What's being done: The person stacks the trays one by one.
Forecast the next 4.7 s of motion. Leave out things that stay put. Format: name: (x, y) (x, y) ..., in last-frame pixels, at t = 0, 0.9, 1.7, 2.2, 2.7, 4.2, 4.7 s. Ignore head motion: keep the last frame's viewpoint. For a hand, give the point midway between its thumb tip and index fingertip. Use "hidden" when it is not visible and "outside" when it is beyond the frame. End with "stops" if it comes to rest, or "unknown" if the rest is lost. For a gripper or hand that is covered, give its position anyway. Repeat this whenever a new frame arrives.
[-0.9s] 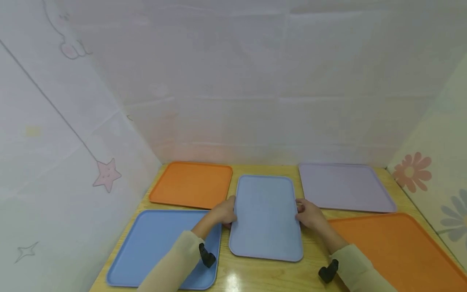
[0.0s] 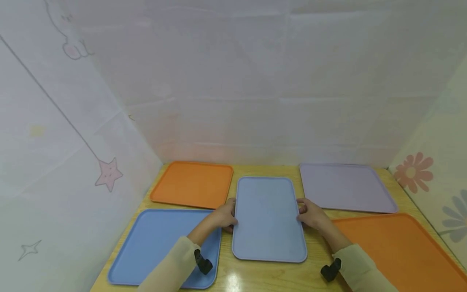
bright blue tray: (167, 247) (167, 247) (167, 247) (171, 247) (175, 248) (232, 190) (254, 187)
left hand: (230, 211) (167, 211) (134, 217) unknown
right hand: (293, 210) (292, 211) (292, 210) (292, 211) (292, 210) (269, 210) (277, 200)

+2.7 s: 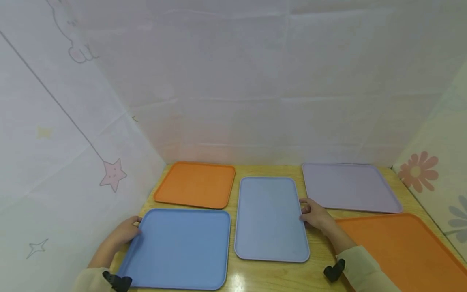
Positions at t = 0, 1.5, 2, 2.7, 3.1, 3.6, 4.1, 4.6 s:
bright blue tray: (178, 247) (235, 190) (256, 186) (266, 184) (269, 188) (266, 202) (268, 213) (270, 213)
left hand: (134, 227) (181, 197) (206, 194) (219, 199) (213, 197) (217, 193) (229, 197) (231, 200)
right hand: (294, 210) (271, 209) (280, 200) (294, 195) (295, 194) (296, 197) stops

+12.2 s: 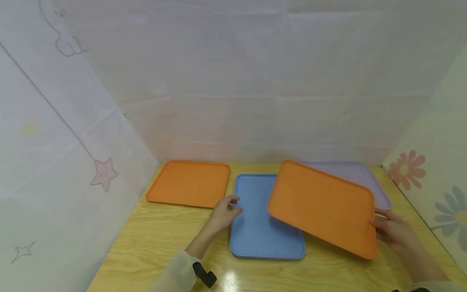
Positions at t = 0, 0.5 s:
left hand: (235, 204) (245, 203)

